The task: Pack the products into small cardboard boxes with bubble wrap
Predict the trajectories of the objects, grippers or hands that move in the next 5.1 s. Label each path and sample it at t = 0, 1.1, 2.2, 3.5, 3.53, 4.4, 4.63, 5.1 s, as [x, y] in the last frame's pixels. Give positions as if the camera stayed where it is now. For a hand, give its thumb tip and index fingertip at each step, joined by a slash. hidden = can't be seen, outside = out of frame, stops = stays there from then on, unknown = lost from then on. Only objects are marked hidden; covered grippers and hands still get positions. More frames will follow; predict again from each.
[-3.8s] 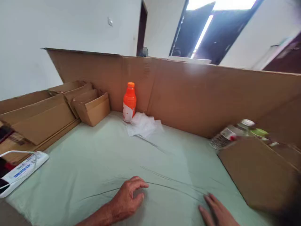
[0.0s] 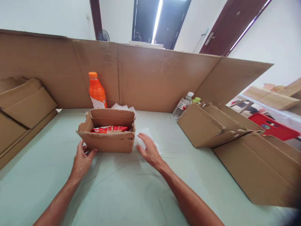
bubble wrap sheet: [147, 141] [146, 186] [138, 207] [129, 198] [127, 200] [134, 124] [109, 122] [105, 131]
left hand: [97, 147]/[86, 138] [118, 211]/[121, 185] outside/[127, 205] [119, 209]/[112, 184] [119, 209]/[112, 184] [87, 148]/[88, 134] [87, 150]/[88, 137] [87, 149]/[85, 136]
right hand: [139, 145]/[138, 135] [154, 218]/[154, 216] outside [139, 204]/[134, 199] [138, 207]/[133, 201] [137, 128]/[137, 130] [116, 121]/[117, 123] [115, 127]/[116, 129]

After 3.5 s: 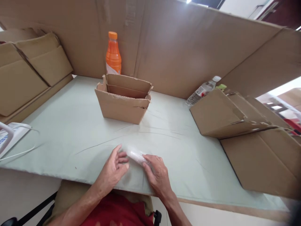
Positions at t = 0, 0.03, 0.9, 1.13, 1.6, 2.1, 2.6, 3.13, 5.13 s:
small cardboard box with red and beige snack packets: [124, 100] [124, 100] [126, 96] [125, 95] [124, 94] [125, 91] [127, 100] [152, 140] hidden
bubble wrap sheet: [135, 156] [133, 157] [156, 91] [126, 92] [122, 99] [122, 104] [127, 105] [127, 105] hidden
left hand: [126, 161]/[121, 144] [126, 161]/[121, 144] [105, 106]/[110, 90] [105, 109]/[108, 93] [104, 108]/[106, 92] [106, 106]/[109, 90] [105, 108]/[98, 98] [122, 134]/[120, 126] [80, 116]/[81, 110]
right hand: [144, 162]/[140, 157] [143, 163]/[139, 159] [158, 93]/[157, 96] [132, 90]/[134, 93] [131, 94]/[132, 97] [128, 102]/[126, 106] [145, 115]/[146, 109] [167, 170]/[181, 148] unknown

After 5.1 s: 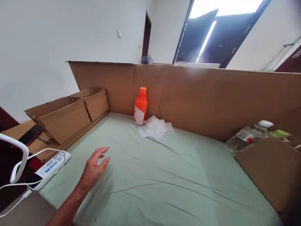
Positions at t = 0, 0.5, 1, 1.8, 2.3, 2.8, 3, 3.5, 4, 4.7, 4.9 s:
small cardboard box with two red snack packets: [61, 121] [66, 117] [108, 138] [135, 149] [147, 149] [146, 147] [144, 146] [142, 143] stops
bubble wrap sheet: [155, 127] [155, 127] [155, 127] [155, 127] [159, 123] [167, 113] [183, 141] [163, 198] [164, 208] [160, 219] [158, 219]
left hand: [109, 156]/[110, 148] [62, 111]/[57, 100] [98, 140]/[104, 131] [123, 157]/[117, 144] [126, 160]/[122, 149] [124, 155]/[122, 148] [125, 155]/[122, 145] [119, 155]/[111, 138] [145, 207]/[151, 186] [144, 217]/[151, 199] [143, 225]/[151, 202]

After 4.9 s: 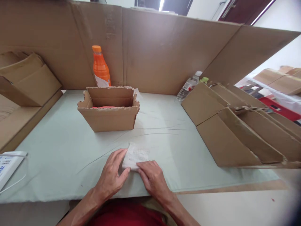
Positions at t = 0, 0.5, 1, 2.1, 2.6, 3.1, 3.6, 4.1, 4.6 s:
small cardboard box with two red snack packets: [110, 110] [110, 110] [110, 110] [113, 110] stops
bubble wrap sheet: [135, 158] [136, 161] [134, 168] [100, 106] [105, 100] [101, 101] [103, 97] [109, 101] [97, 90]
left hand: [126, 166]/[128, 150] [129, 158]/[130, 145] [127, 163]/[126, 148] [90, 125]/[81, 110] [90, 125]/[82, 110] [90, 125]/[84, 112] [91, 128]/[79, 115] [91, 129]/[82, 116] [88, 137]/[76, 123]
right hand: [141, 170]/[135, 167] [140, 168]/[137, 162] [139, 175]/[142, 153] [119, 110]/[119, 111] [118, 101]/[119, 104] [114, 106]/[112, 108] [111, 106]/[111, 109] [115, 104]/[118, 105] [109, 89]/[111, 97]

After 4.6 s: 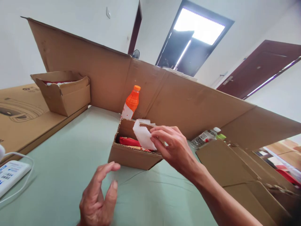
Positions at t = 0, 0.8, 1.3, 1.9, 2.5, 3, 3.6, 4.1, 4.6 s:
small cardboard box with two red snack packets: [137, 147] [137, 147] [137, 147] [137, 147] [137, 147] [137, 147] [136, 149] [203, 189] [206, 171]
bubble wrap sheet: [144, 135] [134, 182] [138, 198] [135, 136] [135, 137] [137, 139] stops
left hand: [114, 180]/[112, 162] [145, 208]/[141, 180] [144, 207]/[144, 193] [130, 177]/[132, 172] [127, 175]/[128, 171] unknown
right hand: [154, 136]/[151, 143] [153, 206]/[144, 204] [152, 217]/[147, 197] [142, 134]/[142, 137] [143, 137]/[138, 135] [185, 169]/[180, 165] [153, 169]/[153, 156] [206, 224]/[206, 218] [206, 208]/[209, 194]

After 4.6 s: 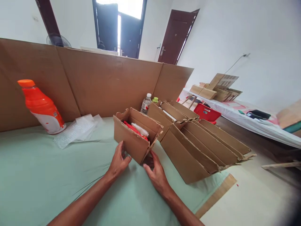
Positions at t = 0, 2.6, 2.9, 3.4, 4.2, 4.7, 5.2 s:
small cardboard box with two red snack packets: [136, 135] [147, 123] stops
small cardboard box with white and blue snack packets: outside outside [24, 204] [36, 183] [34, 177] [13, 184] [26, 155]
bubble wrap sheet: [78, 131] [78, 131] [78, 131] [78, 131] [89, 180] [100, 202] [100, 202]
right hand: [145, 164]/[148, 150] [85, 218]/[78, 204] outside/[61, 195] [84, 148]/[75, 144] [95, 181]/[99, 187] [77, 183]/[72, 170] [100, 166]/[92, 152]

